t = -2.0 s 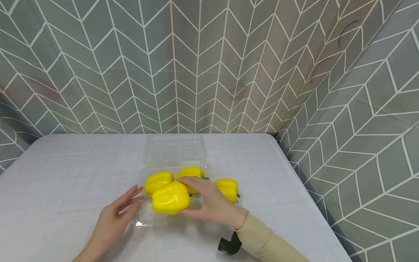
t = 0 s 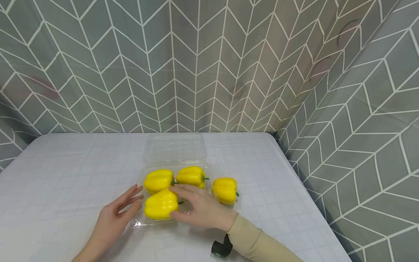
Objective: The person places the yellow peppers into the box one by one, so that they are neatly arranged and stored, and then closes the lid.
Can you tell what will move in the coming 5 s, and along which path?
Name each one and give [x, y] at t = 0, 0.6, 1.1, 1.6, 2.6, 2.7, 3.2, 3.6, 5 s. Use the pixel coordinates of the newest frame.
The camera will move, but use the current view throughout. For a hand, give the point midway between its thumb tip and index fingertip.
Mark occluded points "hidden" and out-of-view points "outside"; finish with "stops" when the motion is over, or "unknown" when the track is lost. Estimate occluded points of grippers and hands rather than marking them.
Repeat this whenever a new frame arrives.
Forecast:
right hand: [167, 203] [167, 204] [167, 204] [170, 203] [182, 200] [185, 200] [198, 194] [212, 186] [224, 189]

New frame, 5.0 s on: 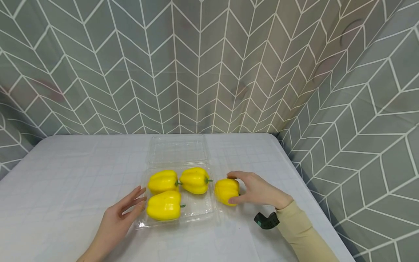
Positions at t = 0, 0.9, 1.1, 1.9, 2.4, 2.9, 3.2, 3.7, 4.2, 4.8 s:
yellow bell pepper: [227, 191] [227, 191] [227, 191] [228, 190] [230, 187] [232, 184] [232, 182] [232, 181] [227, 183] [219, 186]
right hand: [226, 190] [228, 193] [229, 193] [231, 190] [232, 188] [236, 185] [236, 183] [236, 181] [231, 183] [223, 186]

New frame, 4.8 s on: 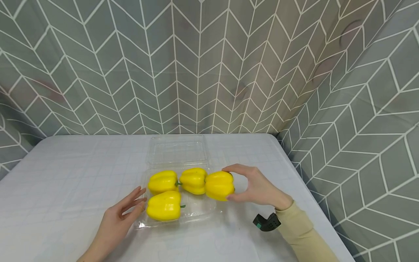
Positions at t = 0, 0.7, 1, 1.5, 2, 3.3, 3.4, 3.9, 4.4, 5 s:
yellow bell pepper: [219, 186] [210, 191] [206, 193] [202, 198] [200, 200] [198, 203] stops
right hand: [223, 187] [213, 192] [210, 195] [205, 198] [202, 201] [200, 205] [200, 205] [200, 205] [200, 205] [202, 201]

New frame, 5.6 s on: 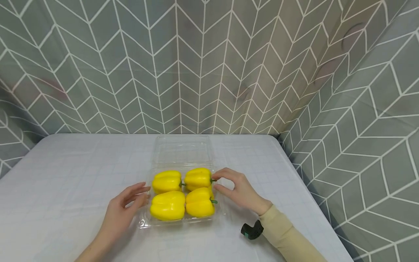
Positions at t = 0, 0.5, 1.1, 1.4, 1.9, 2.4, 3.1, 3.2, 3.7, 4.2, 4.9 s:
left hand: [143, 190] [144, 179] [147, 168] [146, 168] [146, 167] [146, 167] [146, 167] [146, 166] [147, 170] [143, 168] [143, 174]
right hand: [211, 184] [213, 172] [215, 166] [215, 165] [216, 165] [216, 164] [216, 164] [216, 164] [215, 167] [217, 167] [220, 176]

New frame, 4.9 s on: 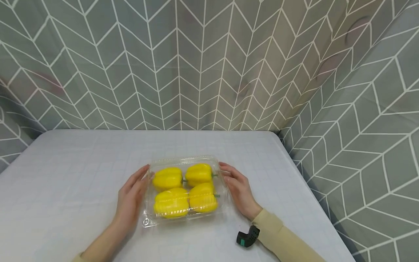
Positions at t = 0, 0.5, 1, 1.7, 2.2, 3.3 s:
left hand: [143, 172] [141, 192] [143, 204] stops
right hand: [221, 173] [224, 187] [225, 194] [223, 196] [223, 197] [229, 198]

